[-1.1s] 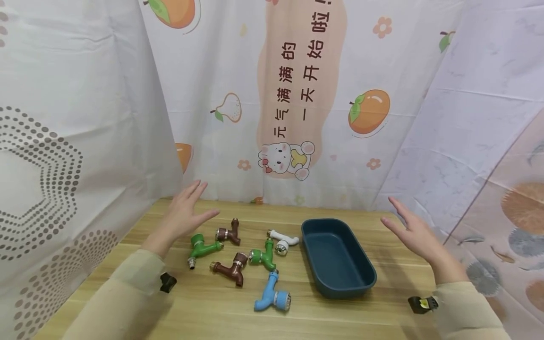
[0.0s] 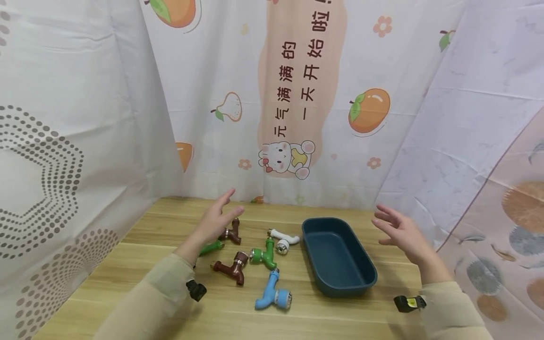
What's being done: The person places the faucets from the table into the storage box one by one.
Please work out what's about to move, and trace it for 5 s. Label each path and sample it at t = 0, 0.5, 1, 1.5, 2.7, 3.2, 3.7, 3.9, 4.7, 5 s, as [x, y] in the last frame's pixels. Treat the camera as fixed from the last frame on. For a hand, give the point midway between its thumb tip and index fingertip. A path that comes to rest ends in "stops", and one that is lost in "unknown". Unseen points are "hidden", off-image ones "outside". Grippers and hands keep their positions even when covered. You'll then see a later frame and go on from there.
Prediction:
left hand: [235, 198] [248, 201] [259, 205] [272, 215] [295, 233] [304, 245] [307, 248] [307, 250] [303, 252] [300, 253]
right hand: [377, 214] [371, 221] [364, 229] [361, 234] [359, 242] [359, 244] [358, 243] [357, 244] [356, 250] [354, 253]

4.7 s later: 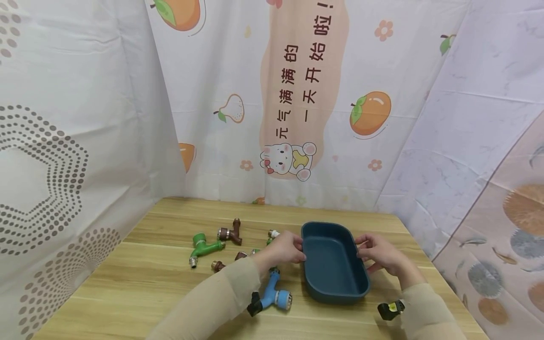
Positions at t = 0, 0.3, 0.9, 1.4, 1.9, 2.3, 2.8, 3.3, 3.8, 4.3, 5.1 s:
left hand: [304, 253] [300, 254] [296, 254] [295, 254] [295, 254] [295, 254] [295, 251] [291, 234] [276, 219] [254, 213] [218, 211]

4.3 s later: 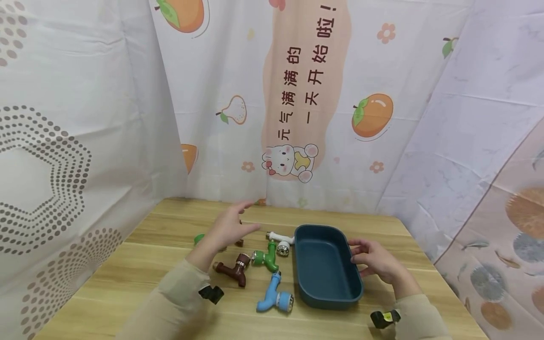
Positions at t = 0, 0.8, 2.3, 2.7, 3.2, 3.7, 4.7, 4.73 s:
left hand: [255, 215] [220, 212] [203, 230] [204, 236] [203, 241] [203, 245] stops

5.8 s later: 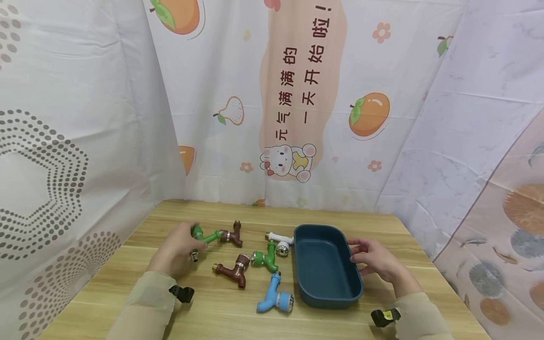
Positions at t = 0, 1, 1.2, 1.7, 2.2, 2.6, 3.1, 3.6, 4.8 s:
green faucet: [202, 239] [218, 236] [222, 236] [230, 236] [238, 234] [246, 233] [253, 232] [260, 231] [278, 229]
left hand: [198, 237] [215, 234] [218, 234] [227, 233] [236, 232] [244, 230] [252, 230] [259, 228] [277, 226]

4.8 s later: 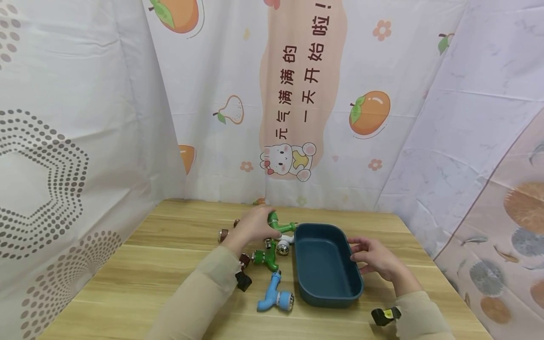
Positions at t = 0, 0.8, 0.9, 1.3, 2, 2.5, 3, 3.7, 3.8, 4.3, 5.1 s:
green faucet: [278, 228] [292, 227] [295, 228] [302, 229] [316, 232] [318, 235] [319, 239] [311, 256] stops
left hand: [277, 225] [292, 225] [294, 225] [301, 226] [316, 229] [318, 235] [318, 236] [321, 235] [321, 235] [321, 231] [312, 223]

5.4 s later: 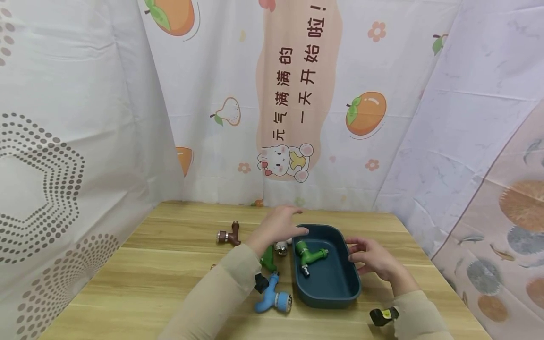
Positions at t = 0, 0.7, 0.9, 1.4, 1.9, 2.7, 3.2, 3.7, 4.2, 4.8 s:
left hand: [305, 223] [292, 220] [286, 220] [275, 220] [264, 222] [250, 228] [245, 236] [243, 244] [242, 250] [239, 259]

